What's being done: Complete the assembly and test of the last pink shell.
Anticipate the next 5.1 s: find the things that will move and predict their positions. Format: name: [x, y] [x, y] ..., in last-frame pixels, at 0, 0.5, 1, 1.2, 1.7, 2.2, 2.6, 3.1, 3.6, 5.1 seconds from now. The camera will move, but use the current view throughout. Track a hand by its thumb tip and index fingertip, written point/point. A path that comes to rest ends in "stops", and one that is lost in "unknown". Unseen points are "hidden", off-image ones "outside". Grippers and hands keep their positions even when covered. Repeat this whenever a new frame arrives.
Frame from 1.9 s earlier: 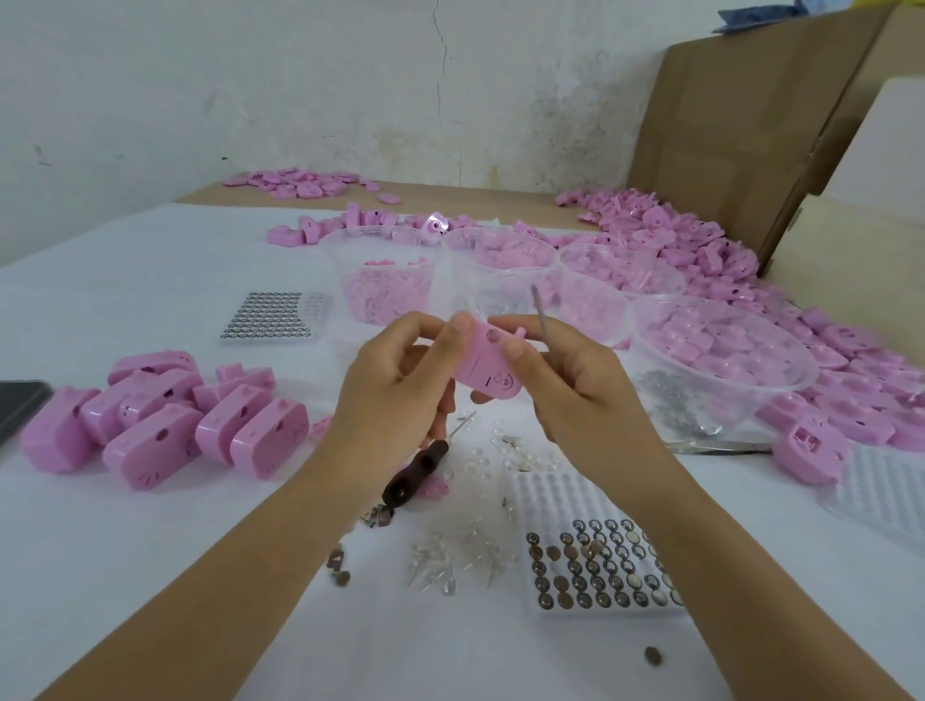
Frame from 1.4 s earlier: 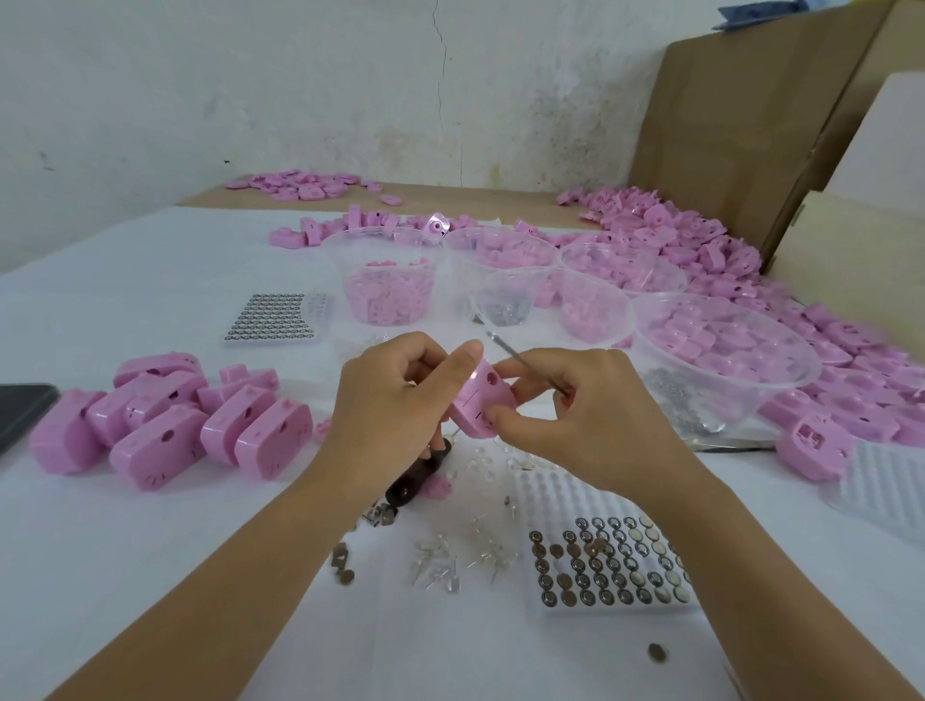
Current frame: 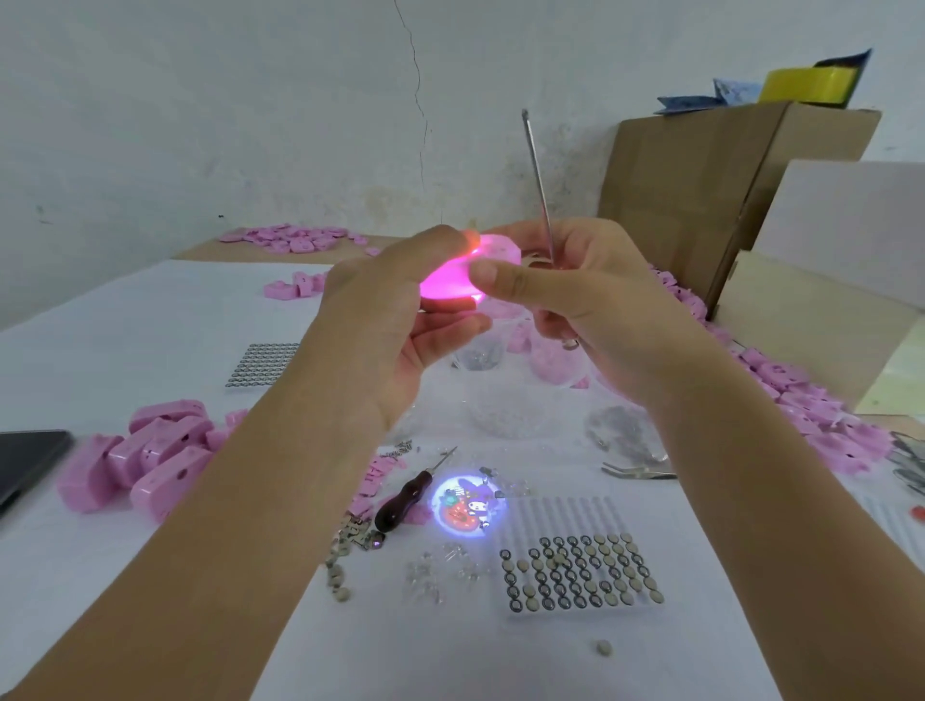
pink projector shell: [468, 270] [462, 274] [449, 296] [438, 317] [421, 384] [423, 412] [295, 368] [263, 389] [302, 406] [302, 406]
thin clear-handled screwdriver: [545, 217] [538, 220] [524, 246] [510, 273] [477, 352] [470, 370] [440, 394] [425, 401] [493, 360] [510, 362]
left hand: [476, 234]/[472, 253] [475, 239]/[470, 257] [461, 262]/[452, 276] [449, 283]/[438, 296] [435, 353]/[427, 373] [437, 379]/[436, 398] [294, 339]/[289, 347] [261, 384]/[252, 367] [411, 327]/[411, 341] [521, 359]/[519, 381]
right hand: [474, 277]/[459, 262] [463, 279]/[450, 272] [452, 299]/[462, 257] [433, 315]/[469, 301] [422, 379]/[443, 374] [421, 413]/[445, 406] [426, 401]/[434, 424] [430, 400]/[427, 439] [491, 375]/[467, 395] [549, 427]/[538, 429]

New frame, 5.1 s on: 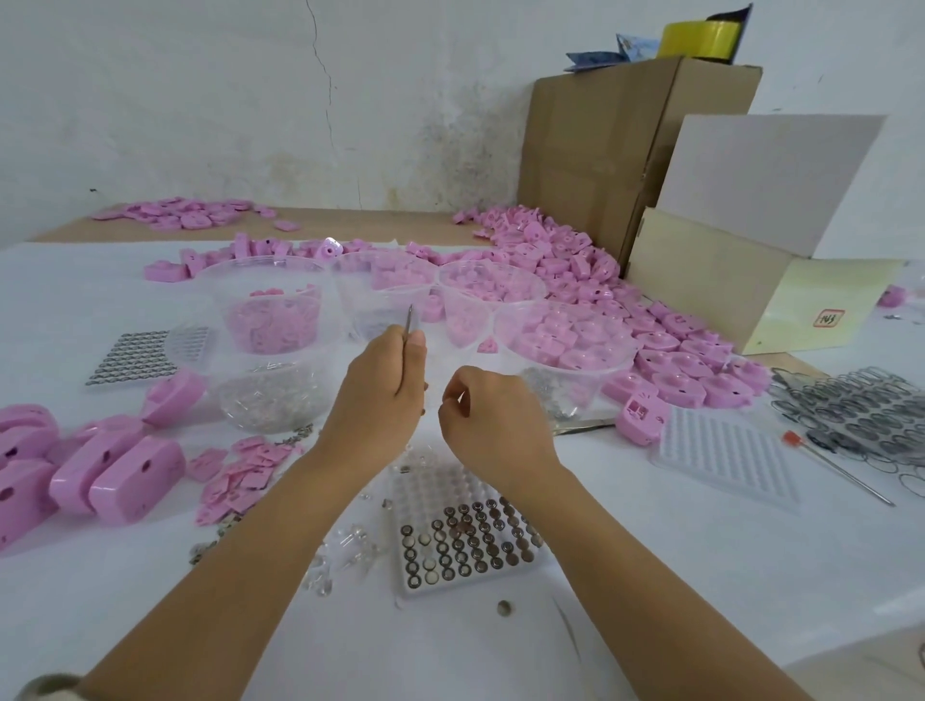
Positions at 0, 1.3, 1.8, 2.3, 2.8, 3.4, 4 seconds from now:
thin clear-handled screwdriver: [406, 330] [378, 333] [379, 334] [371, 330] [369, 289] [352, 248] [314, 233]
left hand: [416, 326]/[420, 350] [384, 327]/[387, 334] [388, 328]/[394, 354] [377, 336]/[383, 349] [380, 284]/[397, 323] [374, 192]/[383, 224] [337, 195]/[345, 216]
right hand: [454, 394]/[445, 397] [459, 326]/[446, 319] [466, 309]/[442, 316] [460, 315]/[440, 317] [458, 344]/[447, 359] [453, 221]/[453, 234] [390, 275]/[395, 256]

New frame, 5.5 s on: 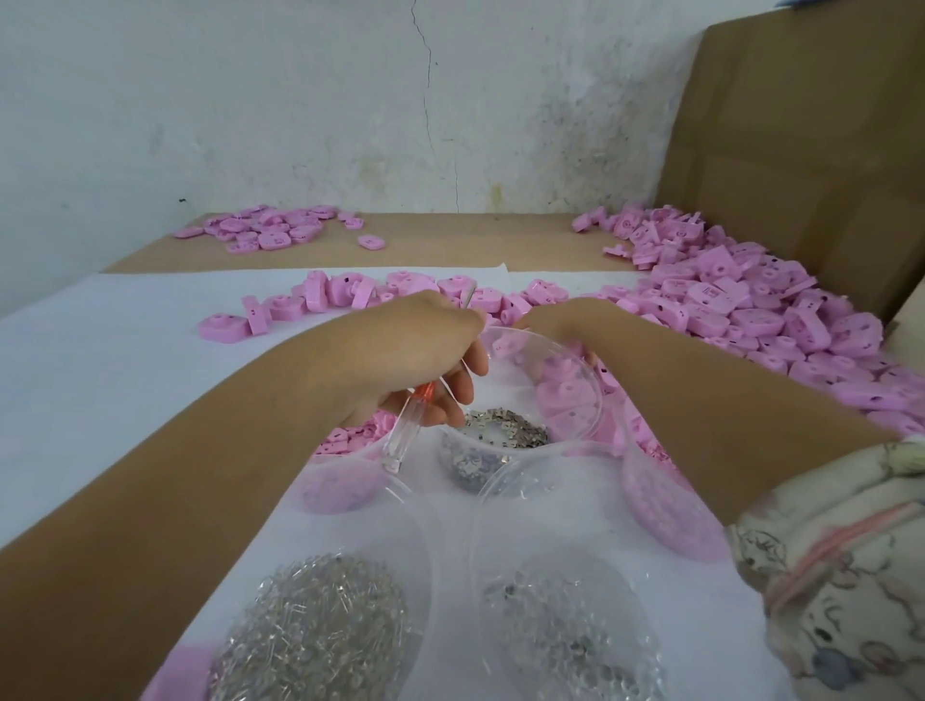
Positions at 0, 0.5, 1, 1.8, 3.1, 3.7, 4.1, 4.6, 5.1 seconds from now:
thin clear-handled screwdriver: [423, 390] [401, 397] [386, 380] hidden outside outside outside outside outside
handful of pink shells: hidden hidden [566, 309] hidden outside hidden hidden hidden hidden
left hand: [476, 315]/[484, 367] [455, 320]/[462, 375] [444, 301]/[454, 353] unknown
right hand: [519, 357]/[512, 345] [532, 356]/[506, 331] [572, 340]/[542, 301] unknown

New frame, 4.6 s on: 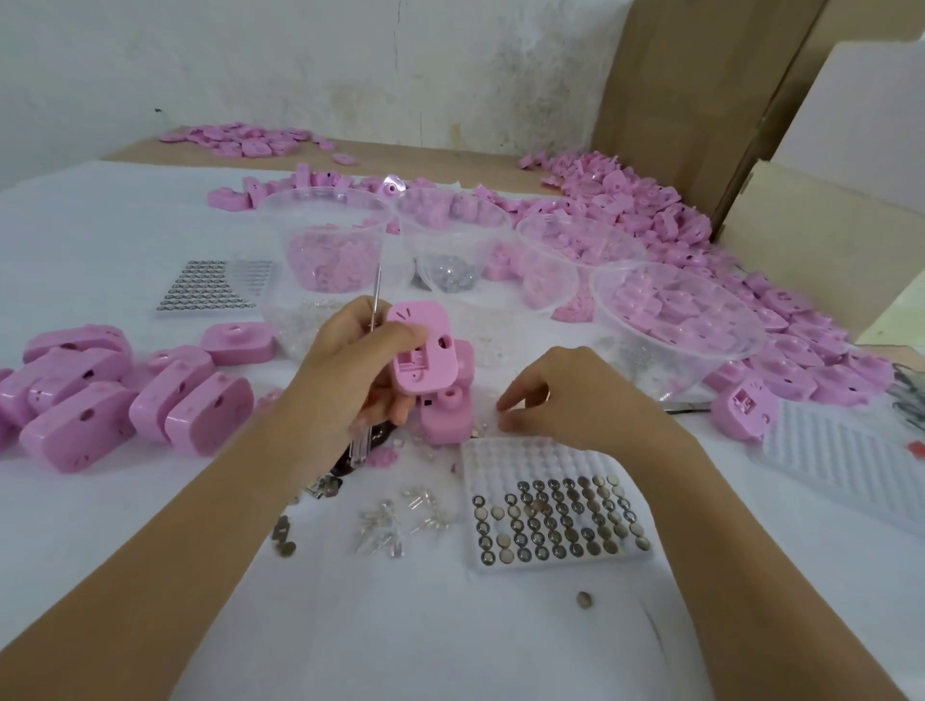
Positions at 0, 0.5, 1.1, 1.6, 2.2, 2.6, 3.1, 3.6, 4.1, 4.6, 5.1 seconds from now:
thin clear-handled screwdriver: [373, 330] [365, 339] [354, 340] [369, 345] [378, 352] [387, 361] [392, 356] [395, 352] [375, 341] stops
pink projector shell: [422, 347] [431, 350] [424, 351] [434, 349] [449, 349] [451, 361] [455, 361] [453, 363] [445, 354] [440, 361] [437, 368]
left hand: [412, 336]/[406, 335] [432, 336]/[423, 320] [411, 336]/[393, 329] [428, 343]/[440, 314] [449, 348]/[453, 314] [458, 361]/[459, 324] [463, 363]/[465, 330] [455, 358]/[460, 327] [456, 349]/[451, 322] [444, 337]/[448, 326] [430, 344]/[436, 337]
right hand: [494, 414]/[489, 407] [469, 415]/[466, 404] [492, 382]/[483, 381] [505, 351]/[504, 349] [471, 341]/[484, 328] [464, 350]/[483, 336] [461, 350]/[480, 335] [467, 349]/[469, 320] [461, 350]/[459, 317] [456, 364]/[451, 337] [454, 366]/[444, 342]

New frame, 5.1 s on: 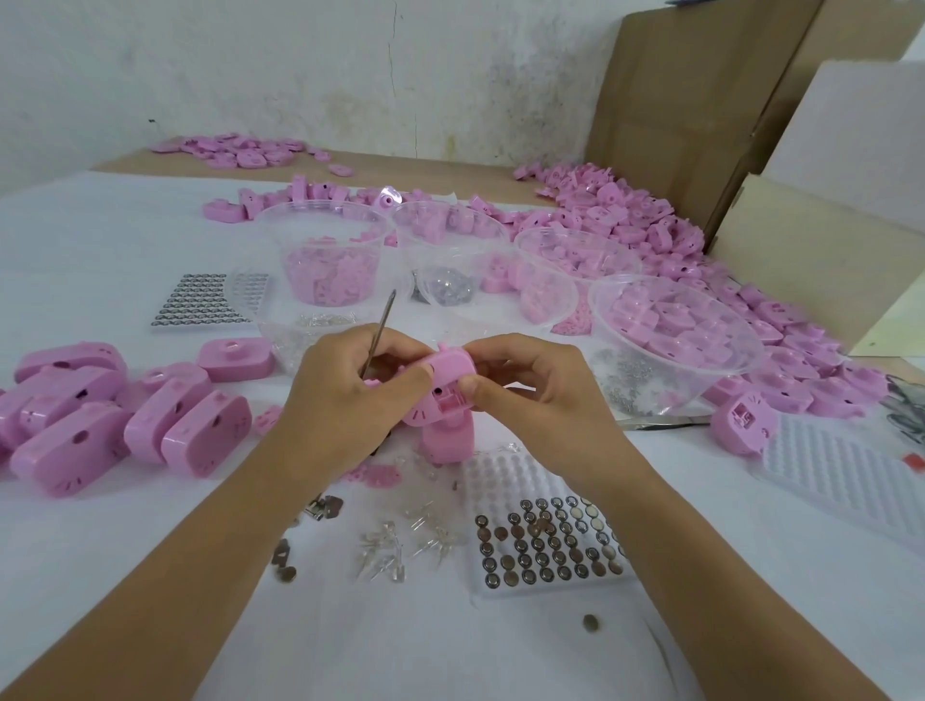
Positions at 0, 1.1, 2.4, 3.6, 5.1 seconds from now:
thin clear-handled screwdriver: [370, 357] [399, 319] [398, 342] [382, 336] [382, 333]
pink projector shell: [439, 386] [428, 389] [437, 360] [397, 408] [438, 364]
left hand: [432, 361]/[438, 355] [422, 324]/[447, 382] [379, 294]/[465, 369] [397, 293]/[391, 383] [464, 316]/[463, 346]
right hand: [456, 383]/[446, 360] [452, 400]/[449, 362] [429, 380]/[448, 351] [385, 404]/[429, 427] [456, 316]/[425, 372]

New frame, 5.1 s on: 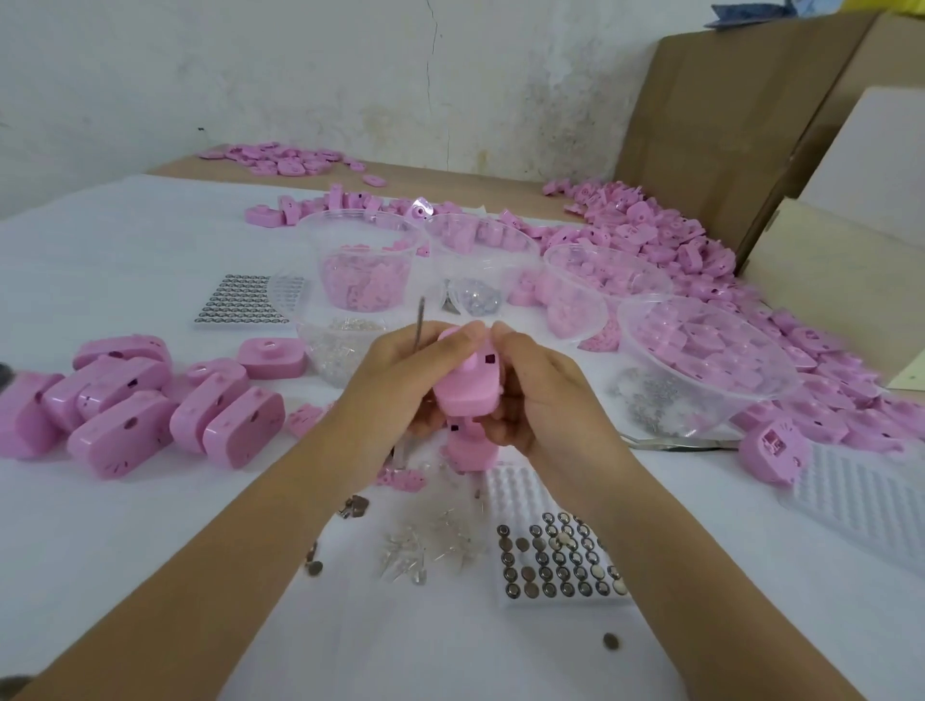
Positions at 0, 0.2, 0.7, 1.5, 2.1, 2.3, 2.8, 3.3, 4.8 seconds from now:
thin clear-handled screwdriver: [418, 340] [379, 338] [364, 328] [355, 342] [360, 341] [360, 342] [360, 339] [361, 339] [413, 358]
pink projector shell: [468, 373] [446, 342] [421, 329] [421, 319] [424, 330] [424, 330] [423, 330] [422, 331] [473, 350]
handful of pink shells: [468, 444] [468, 444] [467, 410] [472, 388] stops
left hand: [498, 327]/[494, 356] [453, 315]/[459, 316] [427, 309]/[414, 322] [434, 313]/[419, 292] [438, 316]/[415, 310] [439, 316]/[416, 312] [437, 317]/[414, 316] [436, 317]/[413, 316] [476, 351]/[480, 306]
right hand: [488, 327]/[454, 380] [520, 320]/[491, 377] [467, 409]/[483, 382] [431, 451]/[430, 450] [420, 461]/[414, 464] [424, 455]/[427, 457] [422, 459]/[419, 467] [418, 464]/[417, 474] [495, 359]/[492, 357]

